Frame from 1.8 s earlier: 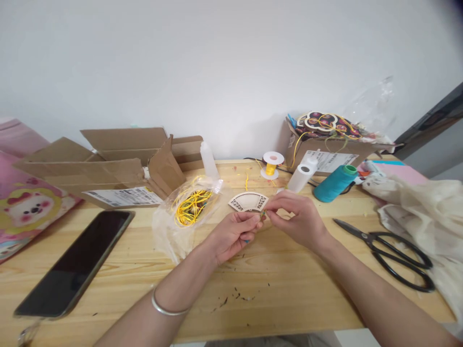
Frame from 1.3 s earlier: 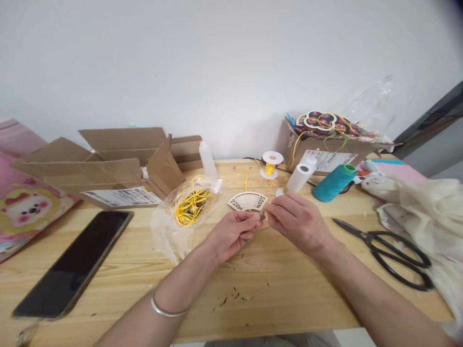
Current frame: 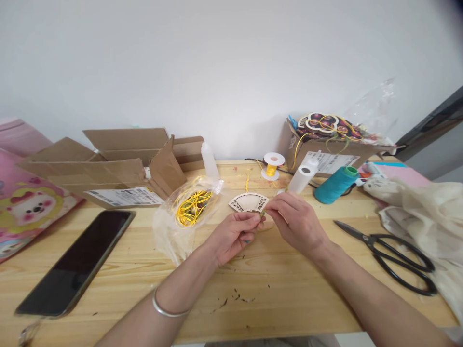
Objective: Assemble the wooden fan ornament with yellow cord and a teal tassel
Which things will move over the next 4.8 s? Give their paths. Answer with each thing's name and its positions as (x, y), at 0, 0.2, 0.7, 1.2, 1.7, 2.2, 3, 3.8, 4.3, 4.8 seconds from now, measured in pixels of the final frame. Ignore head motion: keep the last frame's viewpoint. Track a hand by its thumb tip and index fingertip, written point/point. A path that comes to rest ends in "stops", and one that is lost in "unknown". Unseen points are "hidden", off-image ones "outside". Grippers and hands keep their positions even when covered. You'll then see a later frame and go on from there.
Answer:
left hand: (262, 220)/(265, 221) (263, 220)/(264, 222) (263, 218)/(263, 220) (260, 210)/(263, 223) (262, 215)/(263, 223) (258, 211)/(262, 219) (259, 216)/(261, 221) (262, 218)/(266, 220) stops

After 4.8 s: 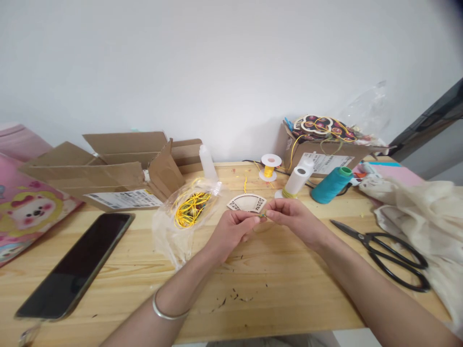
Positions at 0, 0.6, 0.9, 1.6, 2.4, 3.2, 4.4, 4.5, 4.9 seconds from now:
black scissors: (375, 247) (375, 247) (375, 247) (375, 247) (375, 247) (375, 247) (292, 235) (290, 232) (286, 231)
teal tassel: (262, 219) (263, 219) (263, 218) (257, 214) (250, 213) (248, 218) (235, 218) (236, 216) (240, 211)
left hand: (260, 218)/(264, 225) (263, 221)/(265, 224) (261, 217)/(264, 223) (254, 212)/(258, 222) (257, 212)/(260, 212) (254, 209)/(257, 213) (242, 202)/(244, 208) (242, 201)/(244, 210) (244, 203)/(242, 212)
right hand: (265, 213)/(267, 218) (265, 213)/(267, 217) (264, 215)/(266, 219) (261, 213)/(258, 210) (261, 207)/(262, 213) (392, 249)/(388, 250) (289, 231)/(270, 234) (287, 227)/(269, 233) (283, 225)/(266, 233)

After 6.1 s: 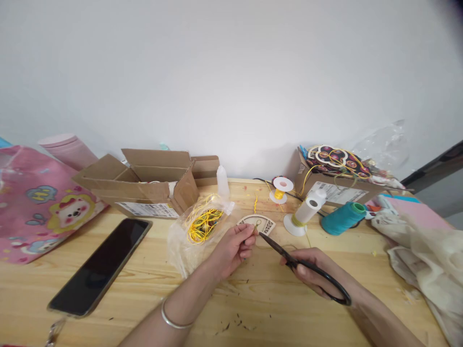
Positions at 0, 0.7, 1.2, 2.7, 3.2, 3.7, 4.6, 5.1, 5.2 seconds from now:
black scissors: (300, 267) (344, 270) (359, 276) (359, 276) (359, 276) (359, 276) (358, 276) (366, 299) (342, 282)
teal tassel: (252, 231) (262, 236) (270, 241) (262, 235) (267, 241) (275, 230) (251, 217) (255, 222) (260, 227)
left hand: (255, 227)/(256, 236) (263, 235)/(268, 232) (273, 247)/(275, 247) (265, 235)/(266, 237) (270, 242)/(271, 242) (273, 239)/(275, 246) (251, 226)/(254, 223) (257, 231)/(258, 232) (261, 234)/(262, 236)
right hand: (293, 266)/(279, 266) (327, 264)/(317, 250) (272, 239)/(272, 245) (282, 242)/(283, 246) (281, 240)/(278, 241) (288, 236)/(283, 237) (371, 286)/(361, 271) (348, 299)/(341, 258) (319, 280)/(310, 250)

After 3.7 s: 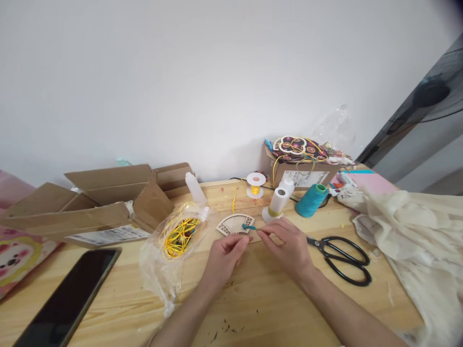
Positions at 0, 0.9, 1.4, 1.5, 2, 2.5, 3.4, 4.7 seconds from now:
black scissors: (329, 252) (330, 252) (331, 273) (308, 264) (266, 233) (262, 240) (264, 247) (264, 242)
teal tassel: (250, 227) (225, 220) (230, 225) (234, 228) (241, 229) (252, 240) (250, 245) (229, 220)
left hand: (248, 237)/(252, 244) (227, 229)/(229, 226) (233, 234)/(234, 233) (236, 236)/(237, 237) (239, 240)/(244, 241) (245, 244)/(250, 248) (245, 246)/(249, 252) (233, 230)/(234, 232)
right hand: (262, 231)/(259, 233) (342, 258)/(333, 247) (320, 277)/(310, 240) (292, 267)/(282, 240) (258, 232)/(258, 216) (255, 241)/(251, 223) (252, 247)/(253, 231) (257, 250)/(252, 227)

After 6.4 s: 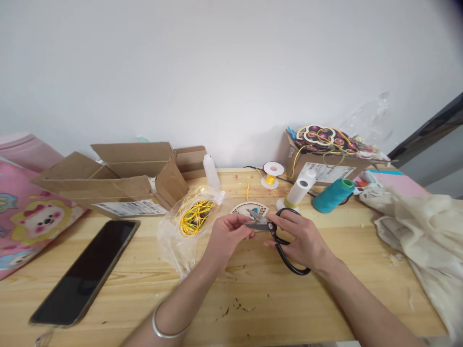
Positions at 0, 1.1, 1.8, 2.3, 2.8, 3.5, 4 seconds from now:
black scissors: (277, 230) (279, 233) (284, 230) (279, 231) (279, 233) (343, 259) (363, 265)
teal tassel: (253, 212) (252, 213) (253, 212) (252, 212) (253, 212) (260, 218) (273, 231)
left hand: (253, 227)/(254, 224) (254, 226)/(255, 225) (254, 223)/(251, 223) (252, 228)/(253, 222) (254, 225)/(252, 225) (251, 222)/(252, 227) (261, 234)/(261, 236)
right hand: (267, 240)/(264, 217) (270, 240)/(267, 223) (274, 241)/(272, 216) (271, 239)/(269, 219) (273, 236)/(270, 223) (351, 262)/(328, 245) (275, 247)/(264, 227)

